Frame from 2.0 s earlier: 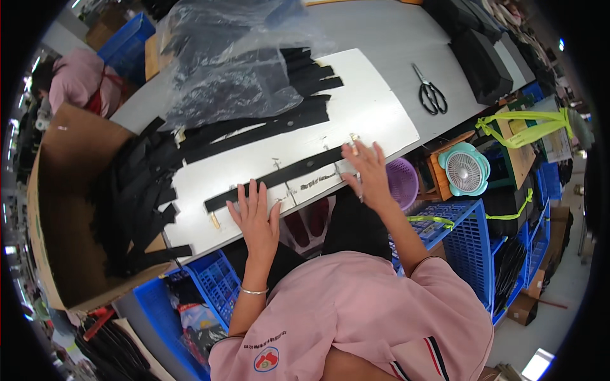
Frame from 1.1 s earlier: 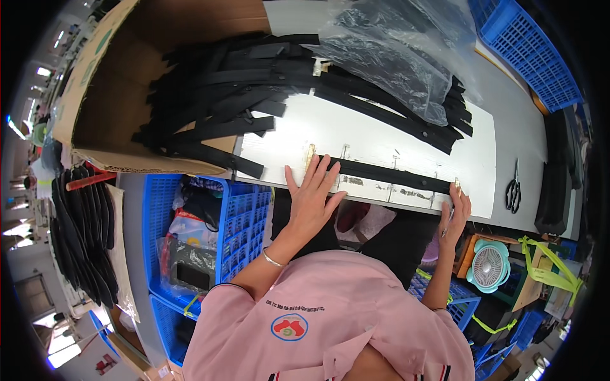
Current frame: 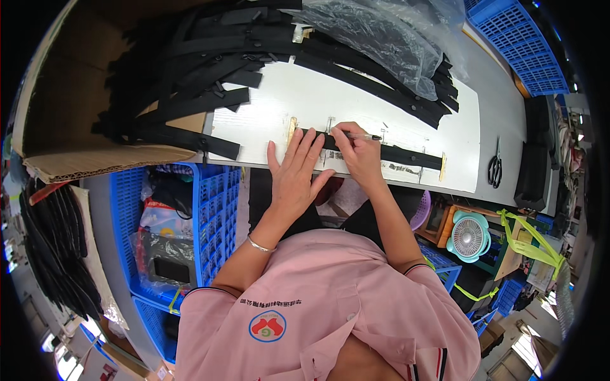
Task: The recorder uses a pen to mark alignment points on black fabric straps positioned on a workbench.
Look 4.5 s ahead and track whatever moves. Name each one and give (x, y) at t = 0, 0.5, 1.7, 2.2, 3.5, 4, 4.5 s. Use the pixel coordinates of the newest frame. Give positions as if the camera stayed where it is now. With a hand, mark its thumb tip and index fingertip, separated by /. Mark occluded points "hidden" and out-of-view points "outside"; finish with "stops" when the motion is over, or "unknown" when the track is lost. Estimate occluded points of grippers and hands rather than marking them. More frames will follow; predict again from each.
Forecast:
silver pen: (362, 136) (354, 141) (403, 150) (398, 153) (411, 189) (438, 162) (429, 160)
left hand: (330, 172)/(321, 137) (329, 172)/(321, 137) (359, 171)/(359, 142) (369, 157)/(371, 151) (396, 165)/(402, 158) (407, 163)/(411, 159) unknown
right hand: (334, 133)/(334, 131) (332, 142)/(332, 144) (384, 141)/(385, 143) (382, 146)/(380, 151) (409, 174)/(421, 163) (424, 153)/(421, 153) (420, 151)/(418, 152)

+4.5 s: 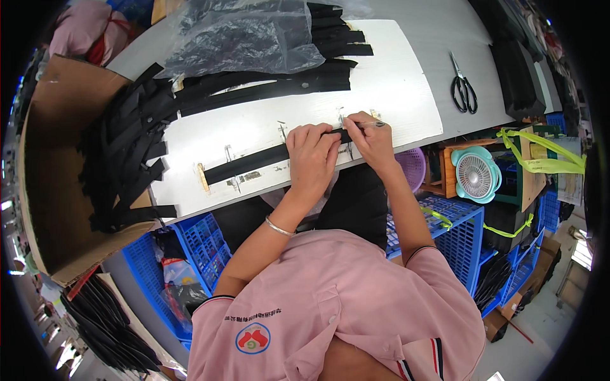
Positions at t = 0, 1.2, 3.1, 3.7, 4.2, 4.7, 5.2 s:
silver pen: (362, 125) (399, 118) (386, 156) (274, 146) (267, 146) (262, 153) (324, 131)
right hand: (345, 121)/(347, 123) (375, 114)/(368, 120) (377, 139)/(378, 119) (252, 151)/(248, 150) (244, 153)/(247, 150) (243, 163)/(246, 161) (300, 131)/(301, 134)

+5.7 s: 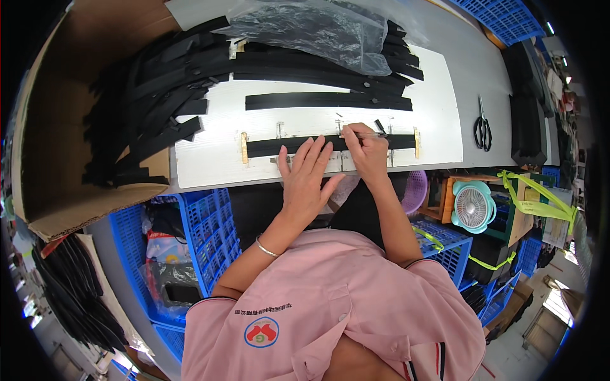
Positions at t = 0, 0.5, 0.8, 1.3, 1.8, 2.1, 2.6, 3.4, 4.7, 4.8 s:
silver pen: (366, 135) (360, 138) (400, 138) (416, 135) (412, 137) (404, 137) (405, 142) (411, 144) stops
black zipper strap: (332, 143) (333, 142) (335, 141) (341, 141) (341, 143) (340, 143) (338, 144) (333, 144) (338, 107) (338, 107)
left hand: (342, 177)/(330, 145) (337, 175)/(330, 146) (333, 175)/(327, 147) (345, 168)/(342, 143) (376, 149)/(380, 139) (377, 148)/(380, 139) (377, 148)/(379, 138) (374, 151)/(383, 135) (171, 75)/(156, 81) (173, 87)/(158, 92)
right hand: (345, 129)/(345, 133) (343, 136)/(342, 140) (378, 133)/(370, 140) (399, 127)/(391, 130) (395, 129)/(388, 131) (390, 130)/(386, 131) (389, 136)/(386, 139) (393, 141)/(391, 148) (400, 129)/(397, 118) (399, 128)/(395, 117)

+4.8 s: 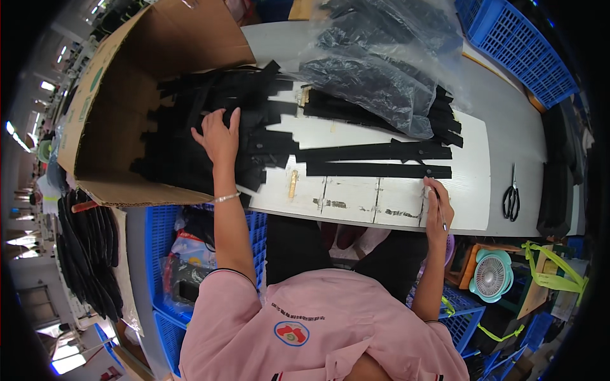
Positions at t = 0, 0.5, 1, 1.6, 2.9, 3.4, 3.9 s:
silver pen: (438, 208) (406, 166) (399, 183) (387, 227) (372, 189) (356, 186) (350, 193)
black zipper strap: (376, 151) (378, 132) (384, 121) hidden hidden hidden hidden
black zipper strap: (379, 170) (382, 157) (386, 132) stops
black zipper strap: hidden hidden hidden (332, 186) (371, 196) stops
pile of black zipper straps: (216, 129) (215, 140) (211, 145) (214, 139) stops
left hand: (238, 112)/(222, 112) (235, 121)/(225, 122) (274, 168)/(271, 155) (377, 213)/(384, 198) (333, 215)/(319, 186) unknown
right hand: (432, 191)/(430, 180) (394, 162)/(398, 141) (393, 172)/(398, 155) (383, 212)/(393, 198) (344, 182)/(341, 178) (333, 182)/(335, 180) (329, 190)/(331, 190)

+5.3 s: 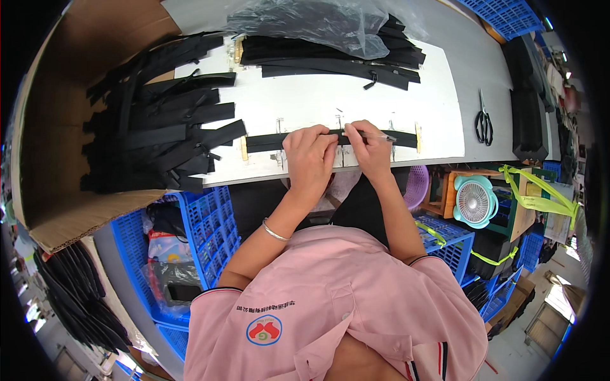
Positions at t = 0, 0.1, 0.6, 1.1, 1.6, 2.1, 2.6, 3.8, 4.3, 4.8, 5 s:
silver pen: (374, 136) (369, 137) (394, 169) (400, 168) (395, 171) (411, 135) (413, 136) (395, 111) (372, 170) (410, 169) (406, 159)
black zipper strap: (334, 137) (333, 137) (335, 137) (336, 136) (332, 138) (331, 139) (331, 138) (332, 80) stops
black zipper strap: hidden hidden hidden hidden hidden hidden hidden (194, 130) (295, 142) (334, 138) (333, 138)
left hand: (334, 145)/(334, 139) (333, 145)/(333, 139) (331, 145)/(332, 139) (327, 145)/(327, 140) (378, 143)/(380, 135) (379, 142)/(383, 135) (380, 142)/(383, 134) (249, 126)/(247, 127) (336, 155)/(338, 132) (286, 169)/(272, 144) (289, 169)/(274, 144)
right hand: (345, 128)/(347, 130) (343, 133)/(345, 137) (367, 146)/(370, 141) (393, 149)/(401, 136) (391, 151)/(399, 138) (394, 128)/(392, 126) (394, 130)/(391, 132) (383, 93)/(392, 86) (362, 157)/(373, 140) (405, 150)/(414, 137) (392, 138)/(393, 127)

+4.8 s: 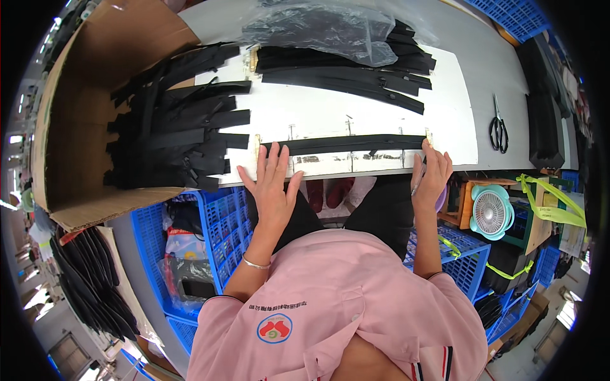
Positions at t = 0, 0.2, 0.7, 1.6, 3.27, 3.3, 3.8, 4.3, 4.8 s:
silver pen: (421, 176) (416, 166) (322, 135) (323, 141) (430, 132) (429, 132) (419, 134) (415, 134) (441, 144)
black zipper strap: (345, 144) (344, 144) (346, 143) (348, 143) (344, 143) (345, 144) (342, 144) (340, 144) (343, 121)
left hand: (299, 173)/(285, 149) (302, 174)/(287, 149) (306, 173)/(291, 147) (305, 173)/(290, 148) (346, 171)/(340, 148) (346, 171)/(339, 148) (391, 147)/(392, 141) (390, 148)/(390, 141) (375, 141)/(372, 121)
right hand: (417, 156)/(425, 144) (401, 144)/(402, 133) (300, 137)/(302, 135) (302, 148)/(304, 150) (408, 129)/(404, 132) (413, 128)/(408, 131) (402, 129)/(401, 131) (400, 134)/(399, 138) (422, 136)/(416, 137)

